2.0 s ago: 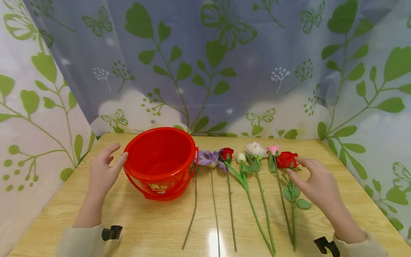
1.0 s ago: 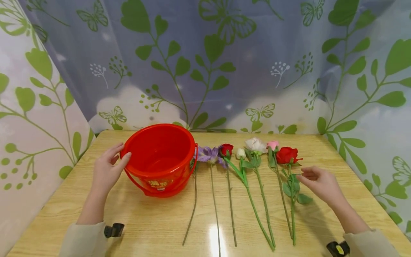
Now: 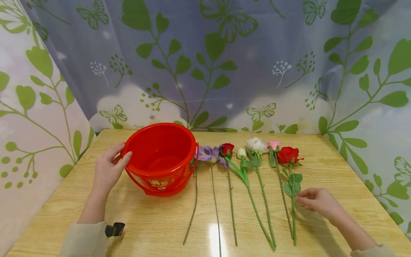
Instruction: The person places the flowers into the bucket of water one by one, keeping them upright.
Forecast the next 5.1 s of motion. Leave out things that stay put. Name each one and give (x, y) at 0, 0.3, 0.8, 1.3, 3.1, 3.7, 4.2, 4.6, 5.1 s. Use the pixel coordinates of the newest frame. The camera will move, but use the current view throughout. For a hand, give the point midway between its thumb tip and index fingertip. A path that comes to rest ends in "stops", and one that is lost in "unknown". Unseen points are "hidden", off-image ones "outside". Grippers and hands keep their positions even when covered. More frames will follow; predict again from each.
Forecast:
large open red rose with leafy stem: (293, 188) (293, 188) (292, 189) (292, 190) (304, 173) (304, 163) (291, 154) (281, 149) (273, 141)
right hand: (292, 194) (291, 199) (290, 203) (288, 200) (297, 184) (297, 175) (286, 165) (278, 160) (269, 154)

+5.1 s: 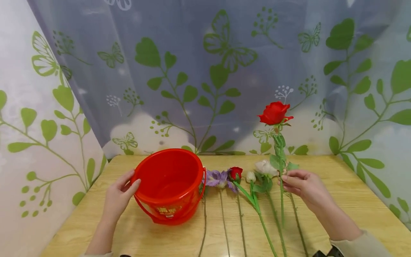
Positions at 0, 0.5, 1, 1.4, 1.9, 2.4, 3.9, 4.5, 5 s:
large open red rose with leafy stem: (281, 161) (270, 153) (257, 137) (247, 126) (231, 118) (217, 115) (188, 143) (181, 149) (179, 151)
right hand: (278, 175) (267, 165) (253, 148) (243, 138) (226, 130) (213, 127) (188, 153) (184, 162) (182, 163)

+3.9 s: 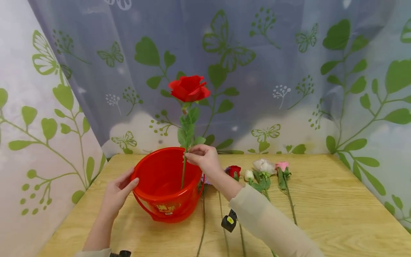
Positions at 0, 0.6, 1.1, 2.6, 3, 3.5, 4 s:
large open red rose with leafy stem: (187, 141) (180, 148) (179, 150) (174, 161) stops
right hand: (188, 152) (183, 161) (181, 162) (182, 164) (194, 161) (218, 163) (236, 168)

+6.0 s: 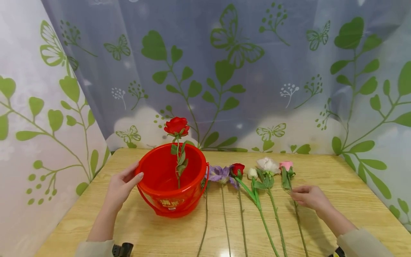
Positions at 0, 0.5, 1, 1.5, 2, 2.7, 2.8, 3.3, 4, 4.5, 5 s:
pink rose with long stem: (295, 201) (295, 202) (295, 203) (295, 203) (295, 203) (295, 203) (295, 203) (296, 199) (297, 187) (297, 181) (292, 170)
right hand: (288, 190) (287, 193) (293, 193) (292, 194) (291, 194) (289, 195) (289, 196) (290, 192) (289, 178) (289, 171) (286, 161)

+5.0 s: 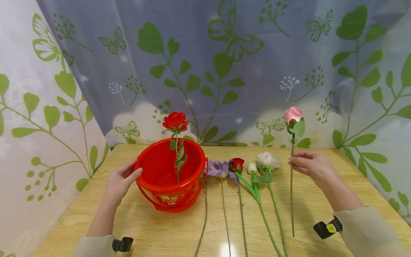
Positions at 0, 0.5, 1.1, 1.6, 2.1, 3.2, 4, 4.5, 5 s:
pink rose with long stem: (292, 165) (277, 157) (260, 145) (249, 131) (242, 120) (208, 131) (197, 145) (199, 146) (192, 146)
right hand: (285, 156) (273, 148) (259, 135) (252, 122) (245, 113) (210, 129) (198, 143) stops

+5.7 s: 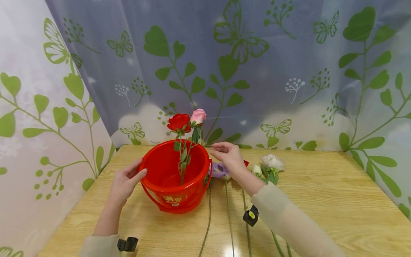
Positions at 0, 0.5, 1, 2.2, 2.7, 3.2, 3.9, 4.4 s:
right hand: (211, 148) (224, 152) (239, 156) (267, 173) (273, 179) (276, 188) (274, 192) (273, 193)

